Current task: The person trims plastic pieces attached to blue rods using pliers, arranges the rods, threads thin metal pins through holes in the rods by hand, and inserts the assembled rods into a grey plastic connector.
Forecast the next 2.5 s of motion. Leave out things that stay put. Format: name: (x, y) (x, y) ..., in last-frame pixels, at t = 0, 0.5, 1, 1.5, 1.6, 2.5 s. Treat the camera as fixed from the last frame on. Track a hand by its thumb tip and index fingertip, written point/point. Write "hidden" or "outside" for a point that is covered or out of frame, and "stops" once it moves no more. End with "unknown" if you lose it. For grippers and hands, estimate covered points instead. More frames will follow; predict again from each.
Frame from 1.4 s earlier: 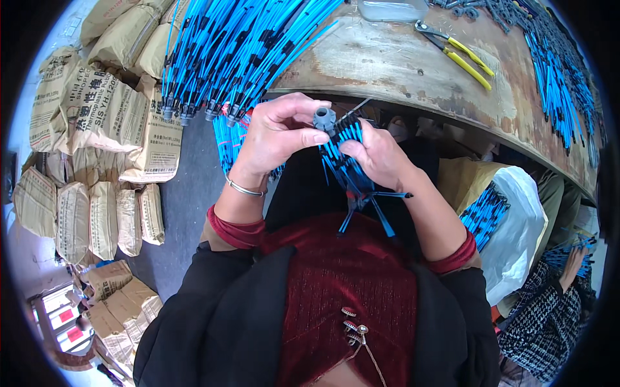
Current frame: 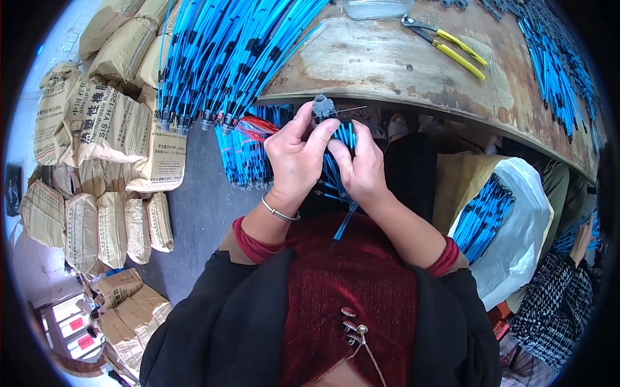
grey plastic connector: (323, 107) (303, 122) (301, 126) (306, 119) (304, 123) (293, 134)
bundle of blue rods with black fittings: (339, 163) (333, 166) (331, 168) (330, 171) (332, 171) (321, 176)
left hand: (330, 122)/(318, 104) (308, 135)/(297, 111) (307, 141)/(302, 113) (316, 130)/(308, 111) (318, 134)/(311, 112) (302, 149)/(305, 124)
right hand: (335, 136)/(339, 129) (327, 147)/(332, 140) (323, 147)/(332, 142) (322, 148)/(337, 145) (326, 148)/(339, 147) (319, 157)/(323, 152)

